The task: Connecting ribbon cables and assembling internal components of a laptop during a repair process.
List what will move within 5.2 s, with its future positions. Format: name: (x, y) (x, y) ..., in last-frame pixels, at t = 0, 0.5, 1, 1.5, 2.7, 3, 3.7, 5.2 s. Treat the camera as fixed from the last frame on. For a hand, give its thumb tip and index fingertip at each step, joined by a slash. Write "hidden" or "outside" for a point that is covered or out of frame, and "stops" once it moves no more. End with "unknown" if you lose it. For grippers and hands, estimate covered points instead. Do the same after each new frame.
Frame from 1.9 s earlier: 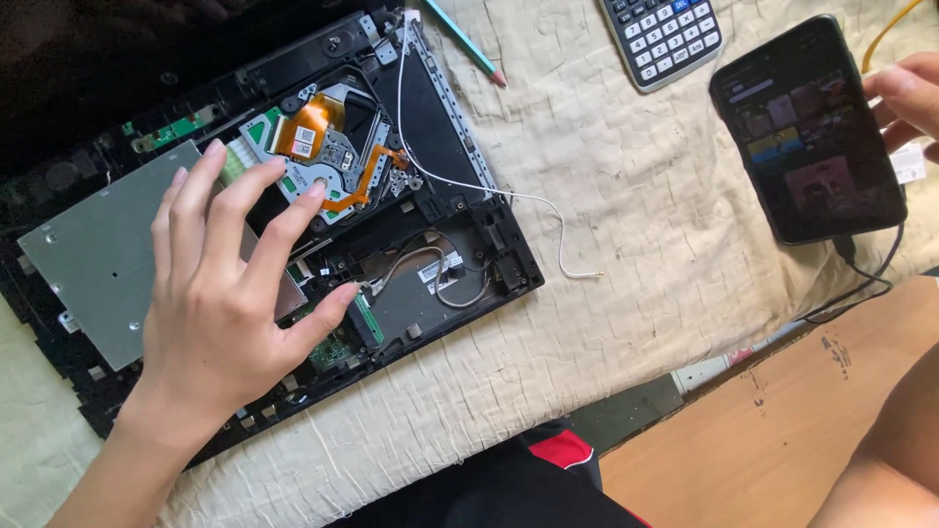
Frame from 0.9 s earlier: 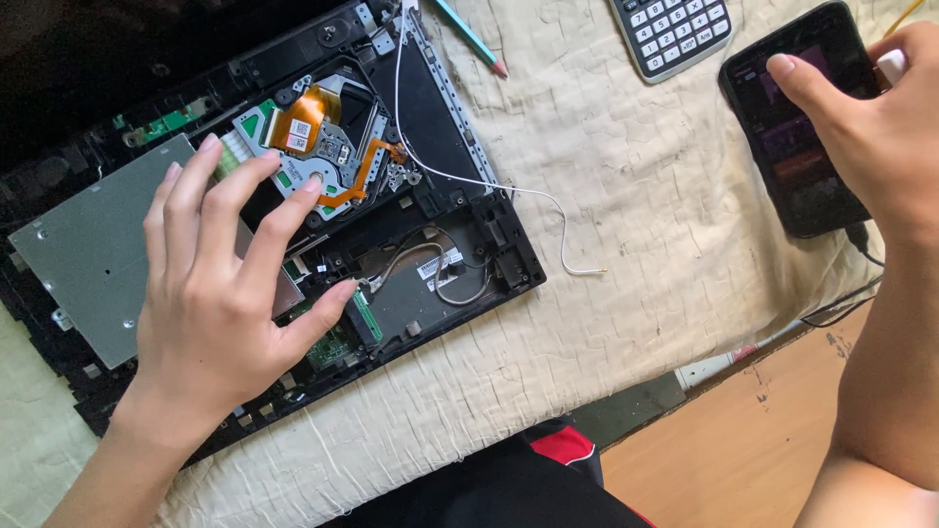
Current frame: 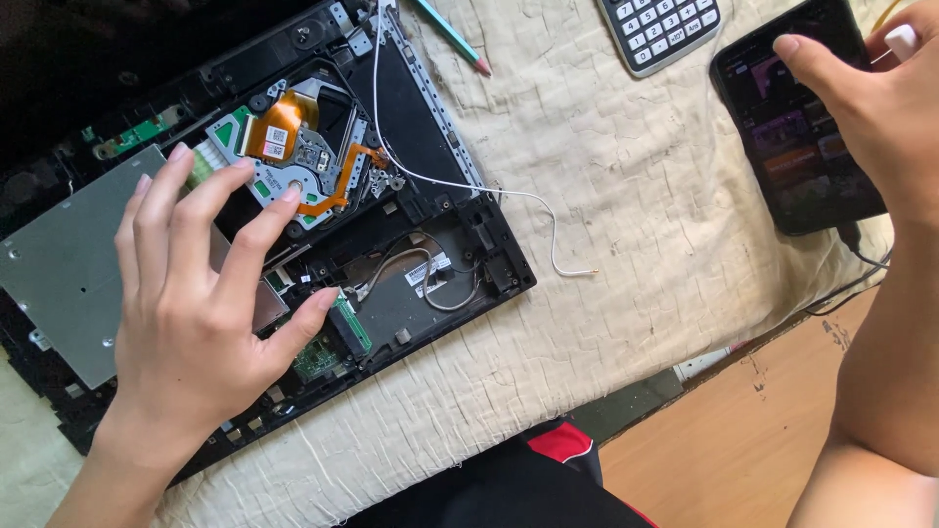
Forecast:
small white-handled screwdriver: (899, 44) (926, 59) (912, 60) (883, 45) hidden hidden (902, 81) (877, 68)
left hand: (327, 286)/(293, 190) (326, 284)/(292, 189) (327, 282)/(294, 190) (328, 285)/(294, 190) (324, 278)/(256, 178) (337, 281)/(301, 190) (263, 272)/(244, 191) (276, 282)/(254, 187)
right hand: (795, 36)/(864, 54) (875, 24)/(874, 34) (838, 41)/(863, 44) (798, 29)/(847, 41) (893, 38)/(855, 72) (876, 37)/(850, 49) (837, 80)/(842, 44) (793, 66)/(837, 51)

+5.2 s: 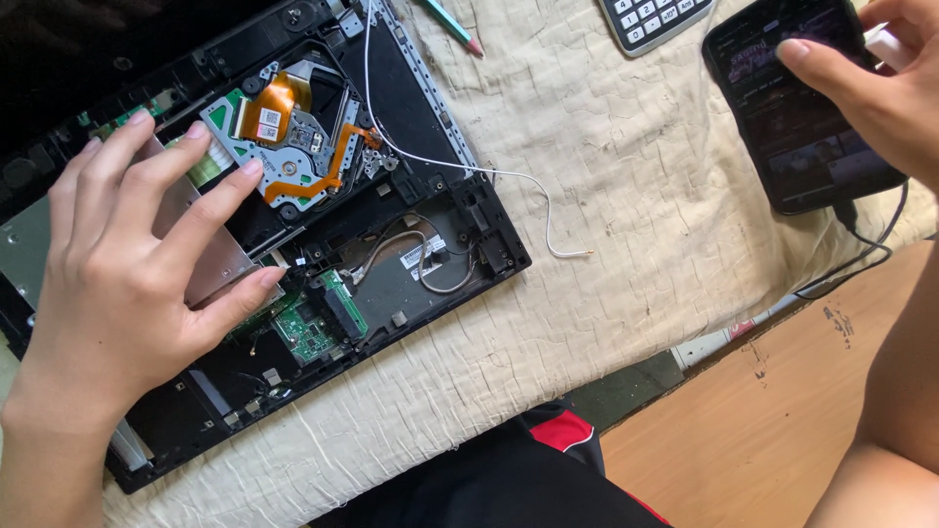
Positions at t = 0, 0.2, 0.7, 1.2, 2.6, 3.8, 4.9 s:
black smartphone: (801, 100) (793, 102) (791, 96) (796, 124) stops
small white-handled screwdriver: (886, 47) (872, 39) (833, 91) outside (289, 143) (231, 111) hidden
left hand: (267, 268)/(244, 172) (266, 267)/(245, 171) (275, 271)/(245, 166) (272, 258)/(245, 158) (270, 291)/(225, 182) (269, 219)/(237, 155) (263, 213)/(171, 89)
right hand: (797, 48)/(843, 32) (764, 45)/(837, 20) (749, 144)/(808, 29) outside (313, 152)/(289, 132) (239, 148)/(234, 105) (245, 153)/(222, 104)

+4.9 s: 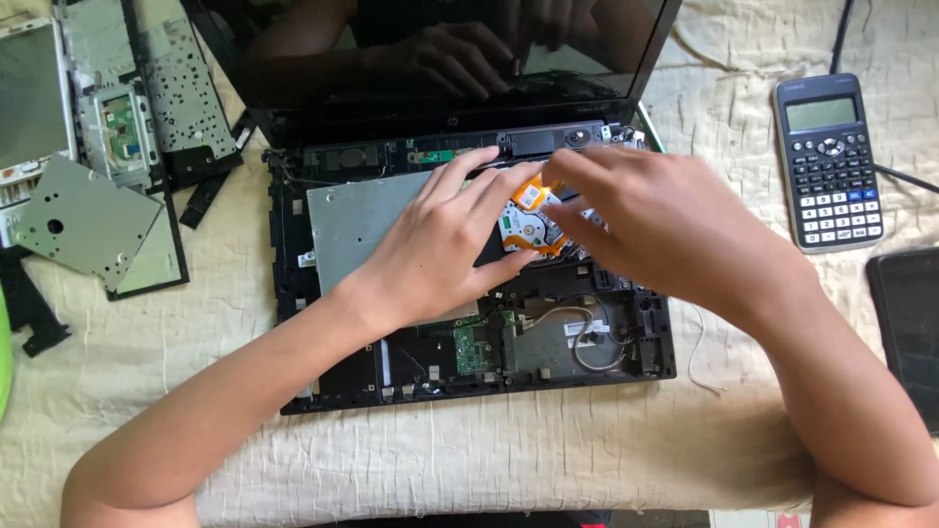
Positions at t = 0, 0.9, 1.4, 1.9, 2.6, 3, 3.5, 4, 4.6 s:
left hand: (526, 250)/(535, 160) (527, 248)/(527, 166) (539, 248)/(533, 182) (543, 250)/(535, 193) (537, 252)/(534, 189) (531, 250)/(531, 185) (533, 246)/(538, 175) stops
right hand: (558, 211)/(565, 178) (564, 212)/(551, 159) (581, 193)/(592, 157) (589, 199)/(586, 180) (596, 205)/(585, 168) (592, 196)/(589, 161) (597, 204)/(610, 141) (595, 201)/(590, 148) (584, 202)/(590, 153)

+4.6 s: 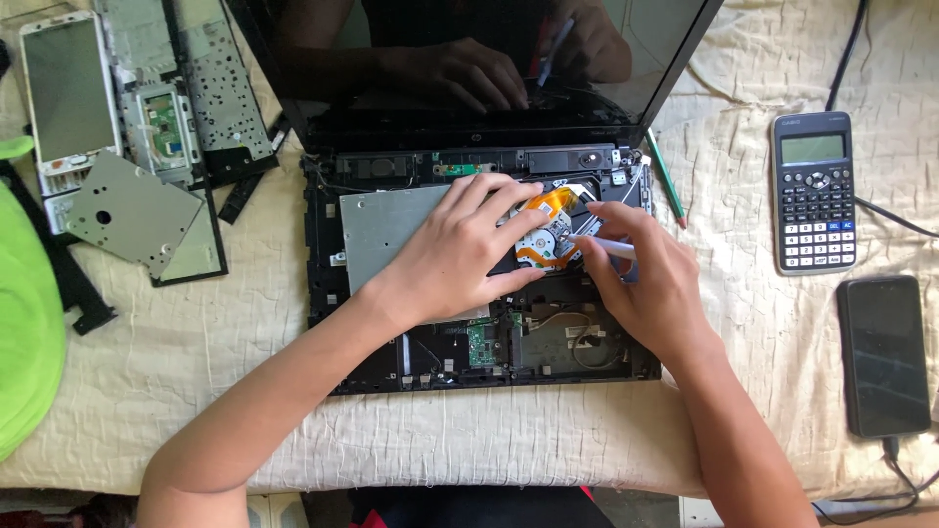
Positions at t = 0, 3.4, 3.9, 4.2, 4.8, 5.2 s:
small white-handled screwdriver: (610, 246) hidden hidden hidden (710, 194) (639, 218)

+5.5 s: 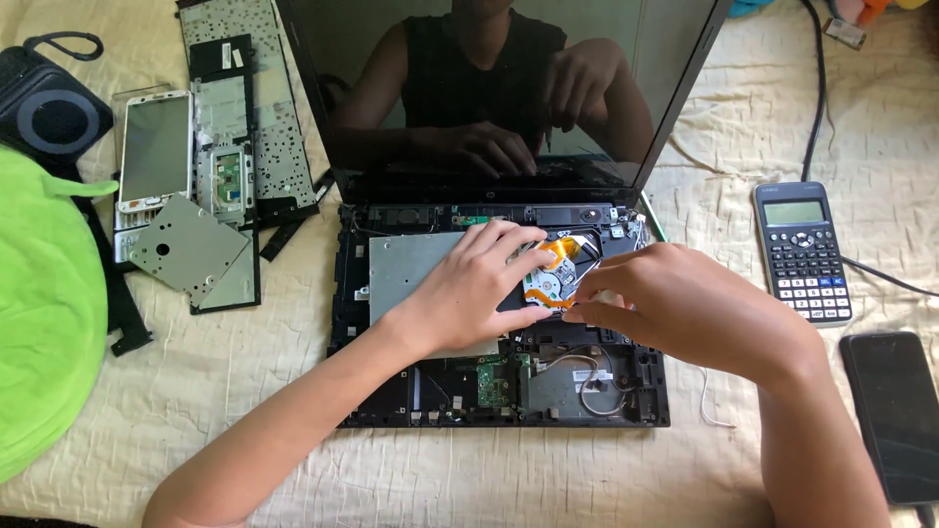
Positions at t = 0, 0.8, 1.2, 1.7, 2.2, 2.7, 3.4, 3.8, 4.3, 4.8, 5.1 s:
small white-handled screwdriver: (605, 298) (605, 258) hidden hidden hidden hidden hidden hidden hidden hidden hidden
left hand: (543, 309)/(549, 254) (546, 313)/(544, 246) (548, 311)/(544, 246) (548, 311)/(545, 245) (552, 312)/(543, 243) (543, 300)/(545, 246) (545, 295)/(548, 245) (544, 295)/(545, 233) (543, 294)/(541, 246) (546, 295)/(550, 226) (543, 294)/(543, 246)
right hand: (583, 319)/(586, 313) (598, 267)/(595, 263) (583, 264)/(586, 267) (567, 263)/(581, 266) (570, 259)/(571, 242) (587, 245)/(585, 221) (581, 247)/(582, 233) (584, 237)/(585, 232) (580, 249)/(579, 229) (582, 246)/(577, 224) (579, 247)/(579, 235)

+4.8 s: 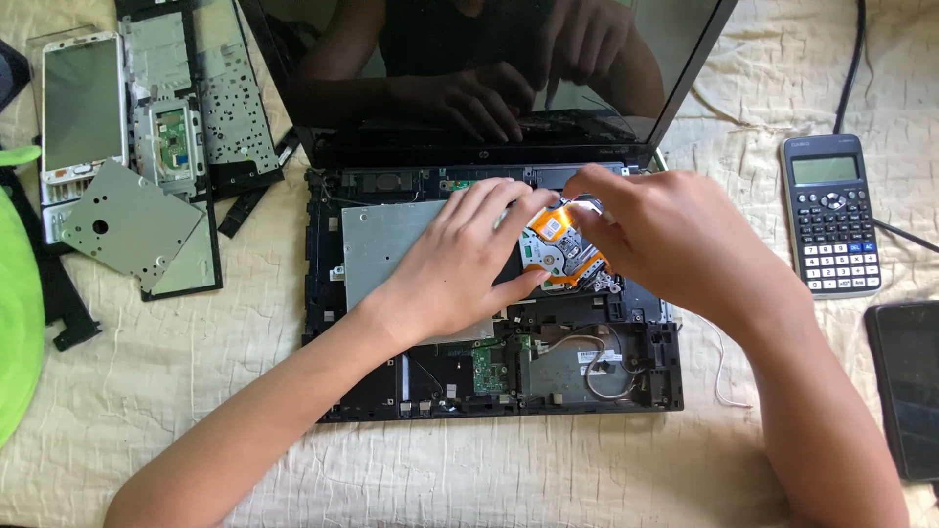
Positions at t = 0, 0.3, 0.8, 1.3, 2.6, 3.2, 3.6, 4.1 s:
left hand: (543, 269)/(548, 193) (540, 268)/(539, 215) (538, 268)/(537, 212) (539, 266)/(539, 213) (537, 266)/(528, 178) (539, 263)/(537, 216) (544, 266)/(539, 187) (541, 263)/(538, 217)

